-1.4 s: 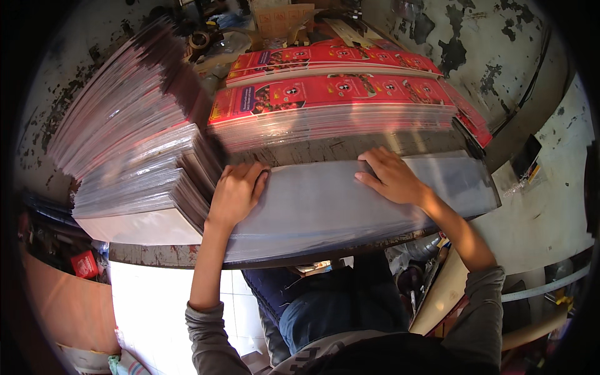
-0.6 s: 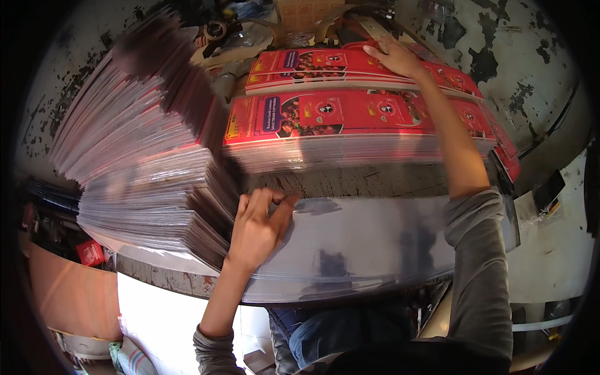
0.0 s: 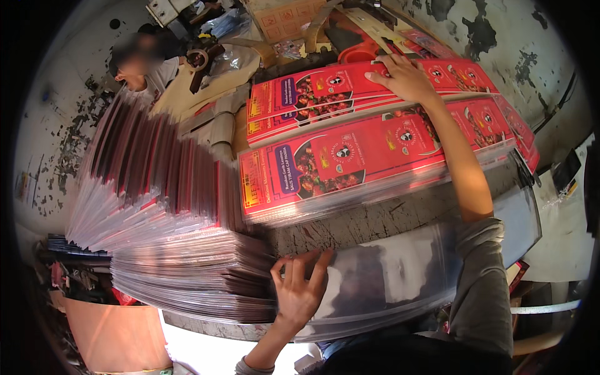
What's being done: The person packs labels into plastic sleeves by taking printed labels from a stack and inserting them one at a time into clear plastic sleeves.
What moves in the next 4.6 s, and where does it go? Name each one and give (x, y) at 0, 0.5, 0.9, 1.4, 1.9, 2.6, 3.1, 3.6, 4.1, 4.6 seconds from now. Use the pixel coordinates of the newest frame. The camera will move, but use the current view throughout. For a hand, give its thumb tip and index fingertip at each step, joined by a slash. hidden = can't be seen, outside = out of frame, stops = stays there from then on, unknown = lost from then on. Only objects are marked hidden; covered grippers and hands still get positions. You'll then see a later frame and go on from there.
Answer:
red printed label: (366, 78) (366, 78) (362, 78) (398, 89) (371, 104) (284, 107) (311, 165) (443, 215) (436, 215) (437, 215)
clear plastic sleeve: (384, 272) (384, 272) (384, 272) (384, 272) (384, 272) (384, 272) (407, 274) (417, 268) (412, 268) (408, 270)
left hand: (321, 266)/(325, 253) (332, 271)/(327, 258) (333, 265)/(331, 255) (324, 266)/(326, 262) (328, 273)/(338, 273) (328, 271)/(334, 269) (316, 265)/(318, 259) (304, 254)/(298, 255) (307, 255)/(274, 225) (301, 250)/(281, 227)
right hand: (367, 78)/(380, 57) (364, 78)/(377, 58) (362, 74)/(377, 54) (395, 70)/(411, 49) outside unknown

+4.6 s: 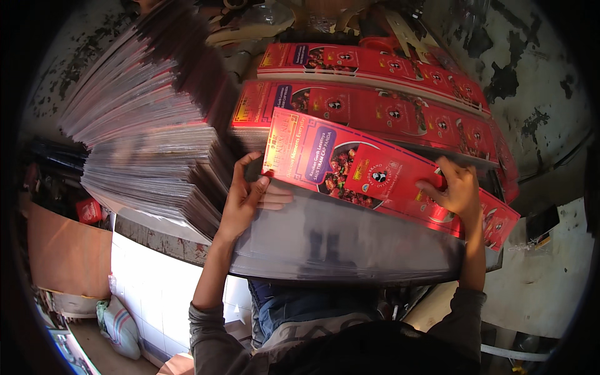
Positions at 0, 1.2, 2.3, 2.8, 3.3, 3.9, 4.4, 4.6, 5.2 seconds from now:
red printed label: (405, 182) (411, 178) (410, 183) (410, 186) (405, 187) (383, 197) (383, 208) (384, 207) (382, 227)
left hand: (268, 177)/(257, 154) (269, 176)/(284, 189) (266, 175)/(281, 189) (266, 177)/(279, 191) (268, 177)/(282, 189) (244, 172)/(252, 178) (294, 208)/(294, 173) (291, 203)/(294, 169) (290, 201)/(282, 183)
right hand: (416, 183)/(437, 167) (424, 176)/(444, 166) (425, 182)/(447, 174) (427, 185)/(448, 175) (419, 190)/(436, 175) (409, 198)/(416, 171) (442, 223)/(457, 193) (446, 219)/(460, 191) (441, 225)/(460, 202)

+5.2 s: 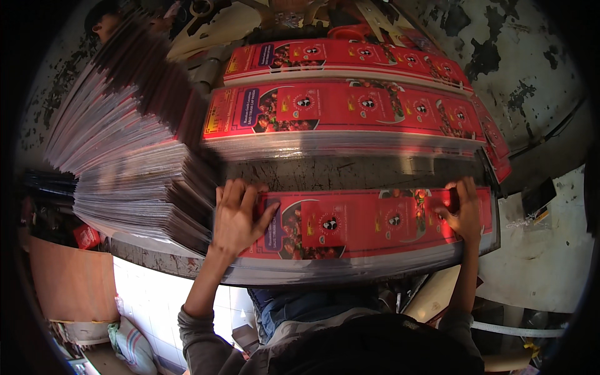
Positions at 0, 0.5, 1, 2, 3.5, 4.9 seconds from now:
red printed label: (368, 223) (368, 226) (368, 234) (346, 100) (345, 107) (345, 107)
clear plastic sleeve: (362, 231) (362, 233) (363, 237) (346, 103) (345, 109) (345, 109)
red printed label: (345, 53) (345, 53) (345, 53) (345, 53) (345, 56) (414, 208)
left hand: (272, 206)/(262, 189) (270, 203)/(262, 195) (270, 197)/(260, 195) (296, 130)/(281, 95) stops
right hand: (431, 212)/(449, 187) (436, 202)/(453, 190) (446, 192)/(452, 190) (383, 122)/(386, 92) (344, 52)/(360, 41) (443, 206)/(474, 202)

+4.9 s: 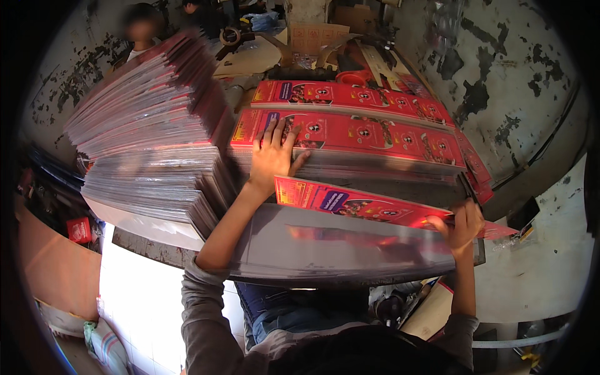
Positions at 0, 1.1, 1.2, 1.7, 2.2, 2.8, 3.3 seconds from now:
red printed label: (398, 212) (343, 39) (278, 20) (239, 116) (370, 189) (369, 184) (368, 173)
clear plastic sleeve: (352, 244) (343, 242) (340, 242) (336, 241) (343, 237) (344, 236) (344, 232)
left hand: (307, 152)/(296, 125) (275, 226)/(281, 221) (271, 229)/(276, 223) (267, 218)/(265, 216) (261, 208)/(250, 203) (249, 207)/(249, 205) (258, 214)/(262, 211)
right hand: (424, 216)/(451, 210) (358, 14)/(367, 41) outside/(317, 22) (247, 92)/(273, 95) (381, 181)/(395, 174) (380, 178)/(396, 167) (376, 166)/(395, 151)

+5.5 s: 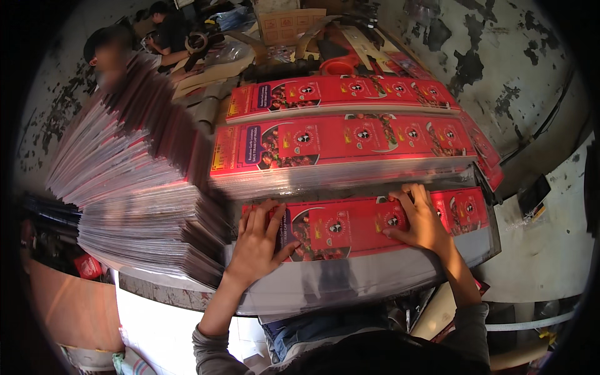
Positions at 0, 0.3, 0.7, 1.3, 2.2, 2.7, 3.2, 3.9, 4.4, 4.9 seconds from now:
red printed label: (371, 225) (370, 229) (372, 233) (372, 233) (373, 243) (374, 246) (373, 246) (373, 247) stops
left hand: (293, 244)/(282, 205) (291, 241)/(282, 210) (288, 240)/(283, 214) (289, 240)/(283, 215) (288, 240)/(283, 223) (289, 240)/(284, 223) (288, 240)/(280, 227) stops
right hand: (386, 232)/(393, 196) (387, 228)/(394, 199) (389, 222)/(395, 204) (392, 220)/(397, 202) (390, 224)/(399, 210) (388, 234)/(398, 212) (388, 235)/(401, 216) (387, 230)/(406, 218) (389, 223)/(407, 217) (390, 224)/(408, 219)

